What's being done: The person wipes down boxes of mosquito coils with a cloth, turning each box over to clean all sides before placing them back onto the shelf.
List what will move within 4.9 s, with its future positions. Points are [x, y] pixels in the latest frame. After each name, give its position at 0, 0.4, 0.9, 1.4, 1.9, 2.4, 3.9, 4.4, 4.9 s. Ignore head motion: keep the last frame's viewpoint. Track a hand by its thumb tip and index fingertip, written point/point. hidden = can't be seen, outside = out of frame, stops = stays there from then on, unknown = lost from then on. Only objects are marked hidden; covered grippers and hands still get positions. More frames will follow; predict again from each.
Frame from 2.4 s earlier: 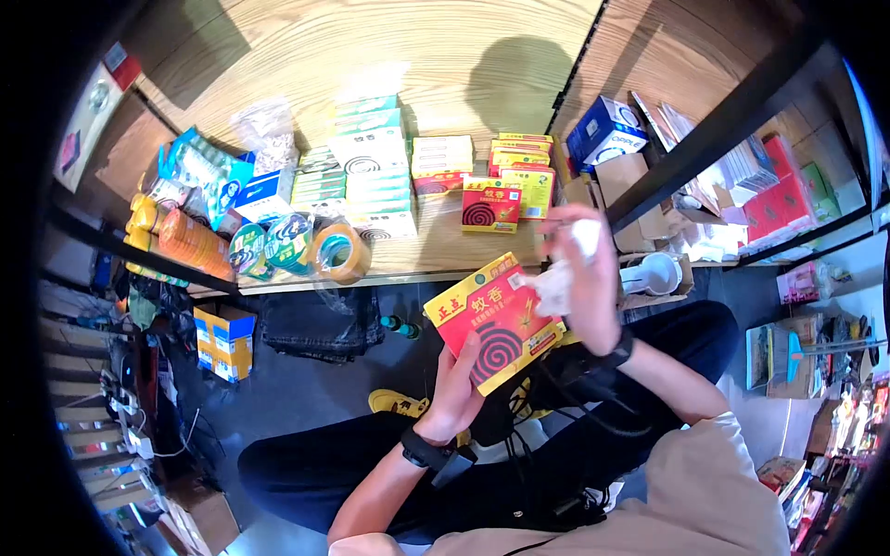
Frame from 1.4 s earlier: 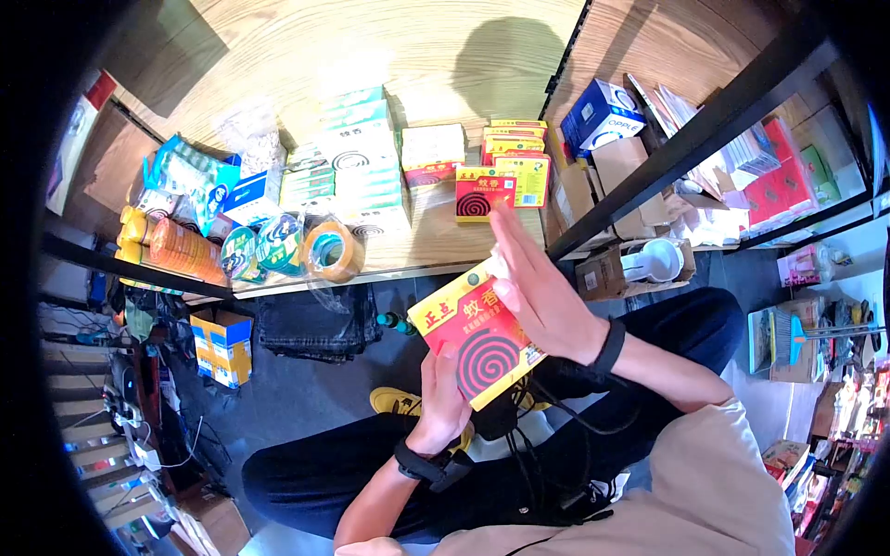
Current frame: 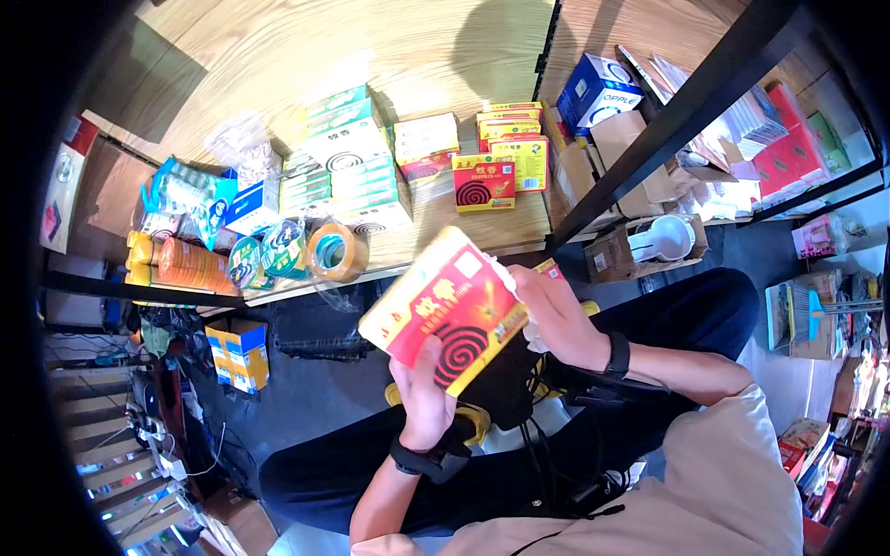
white wiping cloth: [512, 289] [502, 246] [513, 243] [526, 261] [506, 248] [504, 279] hidden hidden hidden
red and yellow mosquito coil box: [445, 313] [471, 312] [480, 306] [451, 287] [492, 330] [466, 293] [446, 340] [529, 263] [536, 299]
left hand: [430, 335]/[426, 310] [391, 329]/[428, 298] [442, 331]/[448, 304] [438, 333]/[431, 300] [460, 336]/[454, 309] [468, 331]/[419, 292] [398, 333]/[457, 309] [537, 385]/[526, 347] [530, 384]/[518, 361]
right hand: [516, 275]/[497, 290] [518, 244]/[527, 255] [527, 238]/[510, 212] [523, 252]/[507, 263] [512, 255]/[506, 258] [502, 299]/[510, 279] [483, 370]/[466, 336] [553, 243]/[539, 233] [531, 269]/[528, 263]

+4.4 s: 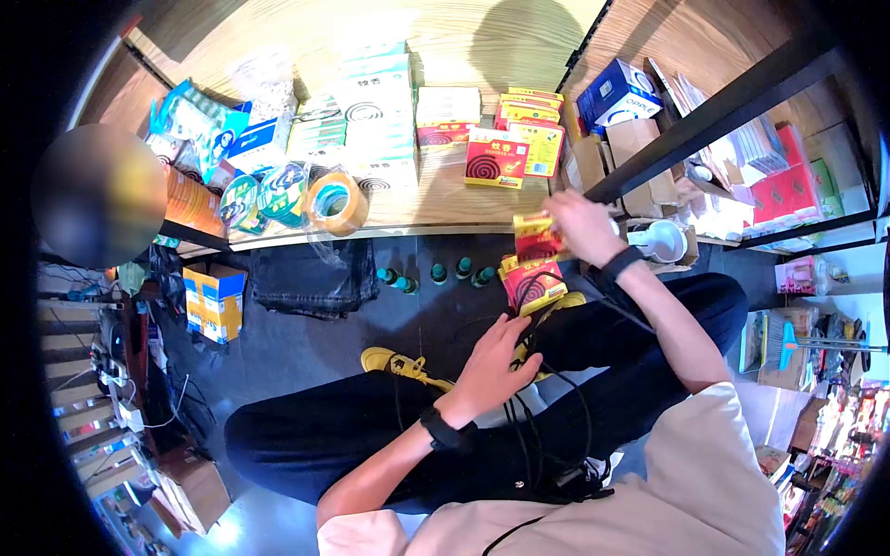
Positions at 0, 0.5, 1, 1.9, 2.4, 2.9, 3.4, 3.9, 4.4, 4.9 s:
white wiping cloth: hidden hidden [532, 177] [561, 237] [538, 230] [473, 325] [487, 286] [518, 229] [563, 227] [506, 310]
red and yellow mosquito coil box: [538, 236] [527, 281] [538, 269] stops
red and yellow mosquito coil box: [496, 160] [496, 160] [496, 160] [465, 238] [483, 278] [475, 270] [455, 269] [483, 287] [468, 265] [486, 301]
left hand: [534, 355]/[526, 316] [527, 354]/[515, 330] [515, 338]/[507, 320] [454, 276]/[427, 247] [473, 288]/[470, 265] [419, 278]/[462, 261] [389, 265]/[435, 250] [424, 272]/[458, 265] [453, 272]/[437, 250] [490, 316]/[475, 282]
right hand: [562, 223]/[550, 211] [528, 250]/[526, 244] [511, 172]/[525, 169] [526, 228]/[522, 235] [540, 245]/[525, 192] [476, 308]/[447, 251] [494, 292]/[479, 258] [535, 239]/[521, 197] [572, 201]/[555, 183] [500, 294]/[483, 266]

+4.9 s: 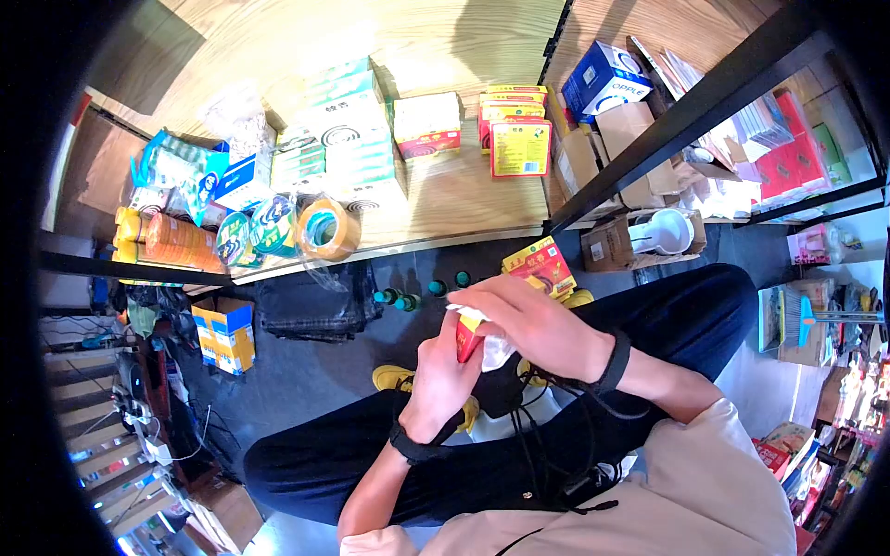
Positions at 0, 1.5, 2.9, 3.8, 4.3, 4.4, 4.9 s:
white wiping cloth: [492, 342] [544, 297] [546, 260] [456, 335] [499, 316] [492, 341] hidden
red and yellow mosquito coil box: [473, 331] [499, 297] [449, 306] [450, 314] [431, 305] [452, 308] [546, 211]
left hand: [483, 342]/[464, 308] [478, 323]/[466, 305] [366, 311]/[412, 281] [386, 311]/[418, 287] [426, 315]/[452, 308] [416, 314]/[462, 311] [488, 330]/[516, 347]
right hand: [485, 325]/[463, 299] [564, 246]/[537, 216] [552, 235]/[546, 244] [463, 376]/[446, 300] [492, 359]/[473, 240] [478, 403]/[466, 257] [514, 286]/[530, 177]

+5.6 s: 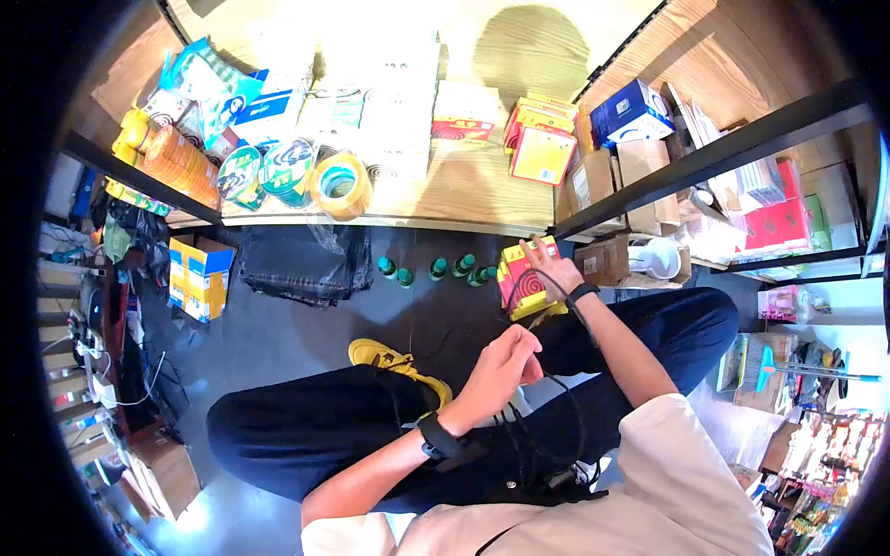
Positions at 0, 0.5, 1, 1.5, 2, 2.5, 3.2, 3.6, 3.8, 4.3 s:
white wiping cloth: hidden hidden hidden hidden hidden [575, 242] [491, 310] [585, 199] [496, 295] [548, 239]
red and yellow mosquito coil box: [542, 154] [541, 153] [543, 148] [547, 137] [527, 314] [518, 285] [497, 269] [486, 256] [517, 254] [500, 282]
left hand: [531, 333]/[537, 348] [517, 329]/[528, 340] [505, 319]/[513, 322] [456, 278]/[445, 263] [473, 286]/[506, 270] [493, 282]/[493, 257] [434, 260]/[465, 245] [475, 269]/[459, 239] [492, 304]/[478, 267] [488, 286]/[470, 261]
right hand: [546, 280]/[526, 236] [531, 161]/[558, 149] [515, 154]/[582, 146] [518, 146]/[580, 122] [598, 324]/[514, 276] [581, 250]/[569, 203] [511, 319]/[486, 272] [599, 213]/[585, 175] [521, 303]/[492, 263] [568, 256]/[545, 221]

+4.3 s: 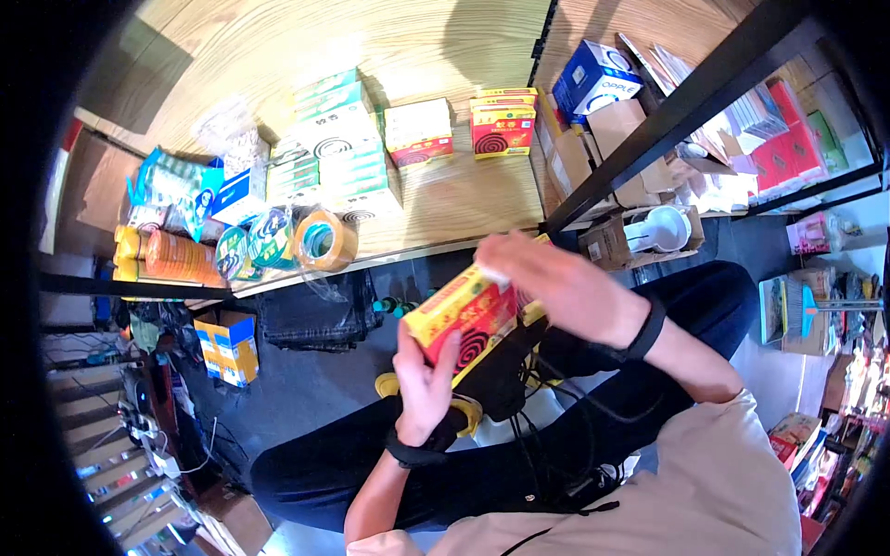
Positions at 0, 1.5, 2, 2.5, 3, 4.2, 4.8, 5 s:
white wiping cloth: [494, 272] [499, 282] [450, 352] [508, 287] [509, 301] [501, 445] [528, 296] [489, 298]
red and yellow mosquito coil box: [466, 320] hidden [402, 296] [407, 318] [416, 307] [399, 410] [424, 316] [437, 330]
right hand: [523, 282]/[484, 256] [515, 287]/[486, 241] [482, 359]/[442, 336] [515, 275]/[500, 240] [512, 280]/[489, 267] [464, 418]/[457, 437] [523, 251]/[498, 264] [514, 299]/[491, 248]

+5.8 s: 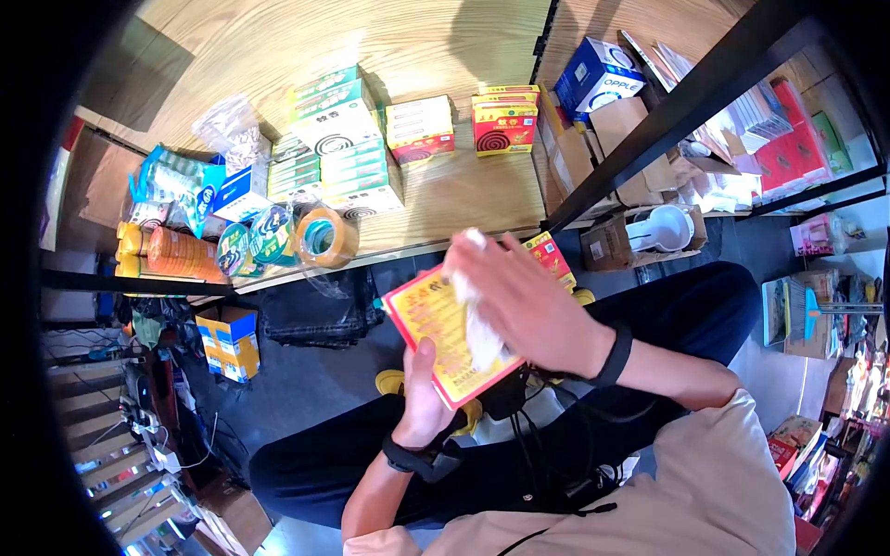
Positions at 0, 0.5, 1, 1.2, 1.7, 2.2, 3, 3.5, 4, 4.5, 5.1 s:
white wiping cloth: [477, 313] [525, 299] [520, 299] [520, 339] [560, 223] hidden hidden hidden [530, 255] [547, 270] [465, 308]
red and yellow mosquito coil box: [453, 331] [432, 294] [454, 299] [483, 307] [544, 206] [531, 272] [539, 273] stops
red and yellow mosquito coil box: [503, 131] [503, 131] [503, 131] [503, 131] [503, 131] [503, 131] [496, 128] [501, 125] [457, 281] [468, 312] [474, 336]
left hand: [413, 334]/[449, 295] [379, 312]/[405, 288] [400, 313]/[445, 302] [437, 321]/[484, 315] [526, 360]/[553, 357] [539, 399]/[553, 397] [510, 374]/[521, 371] [501, 367]/[513, 365] [450, 331]/[394, 295] [467, 335]/[449, 306] [483, 338]/[470, 320]
right hand: [480, 323]/[449, 277] [514, 255]/[492, 290] [490, 341]/[483, 250] [483, 385]/[495, 230] [521, 255]/[565, 125] [528, 259]/[483, 242] [504, 135]/[501, 99] [515, 133]/[516, 127] [502, 268]/[503, 238] [559, 248]/[516, 209] [496, 324]/[469, 289]

